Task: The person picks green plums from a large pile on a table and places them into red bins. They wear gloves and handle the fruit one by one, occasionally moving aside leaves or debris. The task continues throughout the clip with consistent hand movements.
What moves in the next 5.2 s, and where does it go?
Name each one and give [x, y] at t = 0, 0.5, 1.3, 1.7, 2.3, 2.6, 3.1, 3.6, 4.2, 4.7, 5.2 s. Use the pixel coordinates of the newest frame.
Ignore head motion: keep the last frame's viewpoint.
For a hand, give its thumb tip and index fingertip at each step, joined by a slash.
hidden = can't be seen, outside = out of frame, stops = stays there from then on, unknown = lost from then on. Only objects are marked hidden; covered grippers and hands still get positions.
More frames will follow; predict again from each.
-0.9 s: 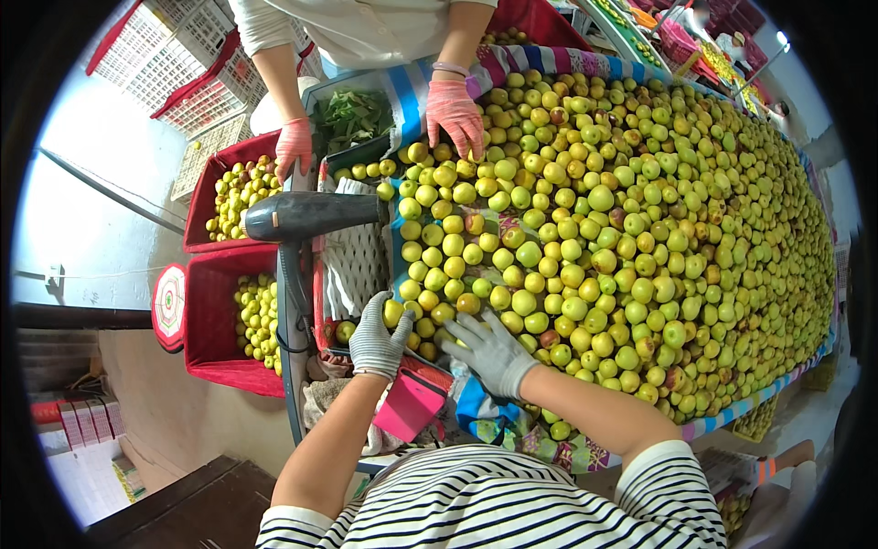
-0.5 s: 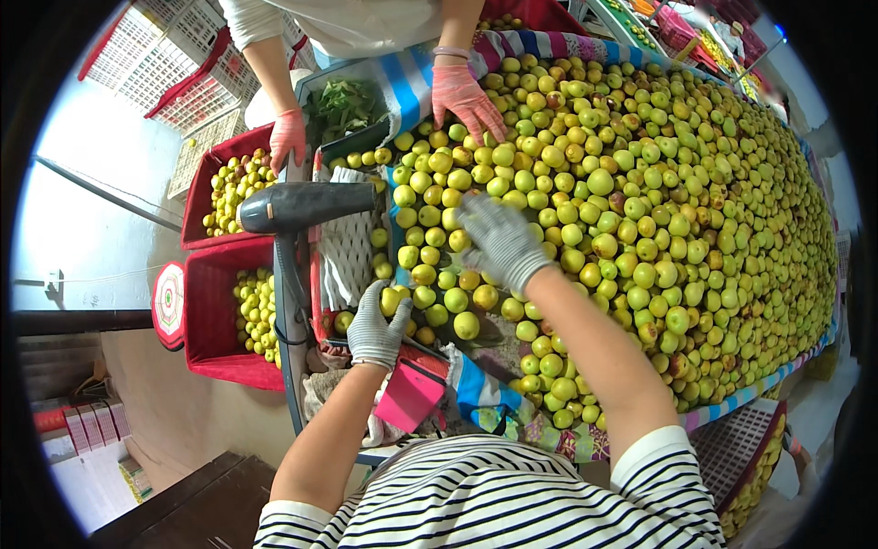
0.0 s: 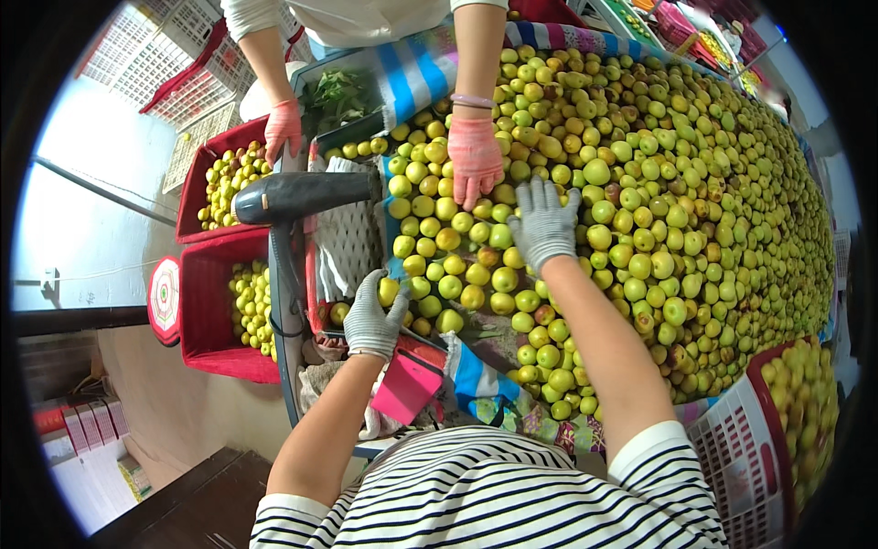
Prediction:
yellow-green plum: [388, 291] [385, 292] [384, 292] [384, 292] [388, 292] [388, 294] [386, 292] [385, 293] [386, 273] [397, 269] [412, 269]
green plum with brown patch: hidden hidden hidden hidden hidden hidden hidden hidden [389, 309] [402, 296] [417, 298]
yellow-green plum: hidden hidden hidden hidden hidden hidden hidden hidden hidden [493, 235] [471, 272]
left hand: [406, 292]/[381, 274] [403, 292]/[378, 273] [400, 293]/[378, 275] [400, 294]/[376, 275] [403, 294]/[378, 275] [403, 295]/[378, 276] [401, 294]/[376, 276] [399, 294]/[376, 276] [364, 259]/[398, 262] [377, 253]/[413, 258] [392, 246]/[436, 256]
right hand: [516, 216]/[527, 184] [453, 255]/[463, 217] [527, 189]/[545, 164] [529, 187]/[543, 162] [544, 174]/[551, 159] [551, 168]/[554, 153] [550, 166]/[553, 153] [545, 167]/[549, 153] [531, 205]/[533, 172] [497, 249]/[490, 218] [477, 266]/[469, 251]

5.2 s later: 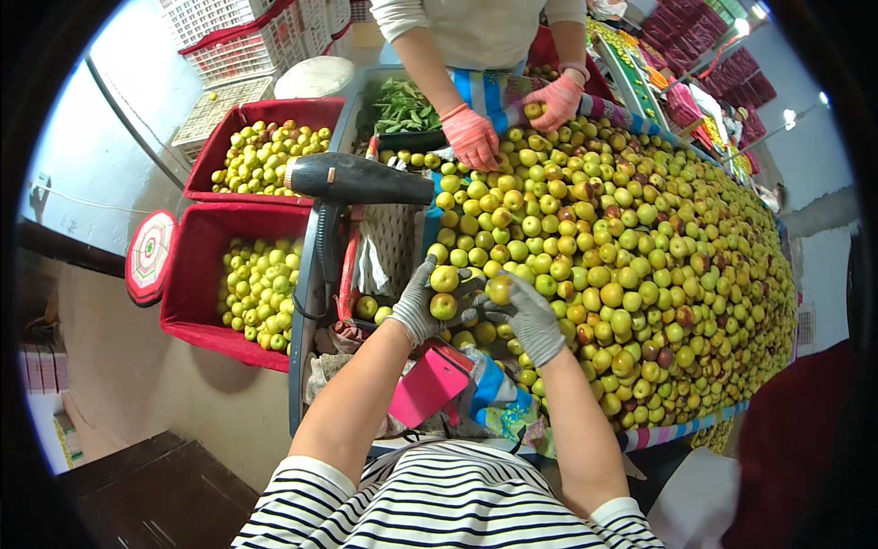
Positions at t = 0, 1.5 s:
yellow-green plum: [444, 279] [421, 283]
yellow-green plum: [499, 290] [448, 292]
left hand: [431, 253]/[467, 271] [406, 255]/[438, 268]
right hand: [509, 284]/[497, 272] [481, 319]/[481, 299]

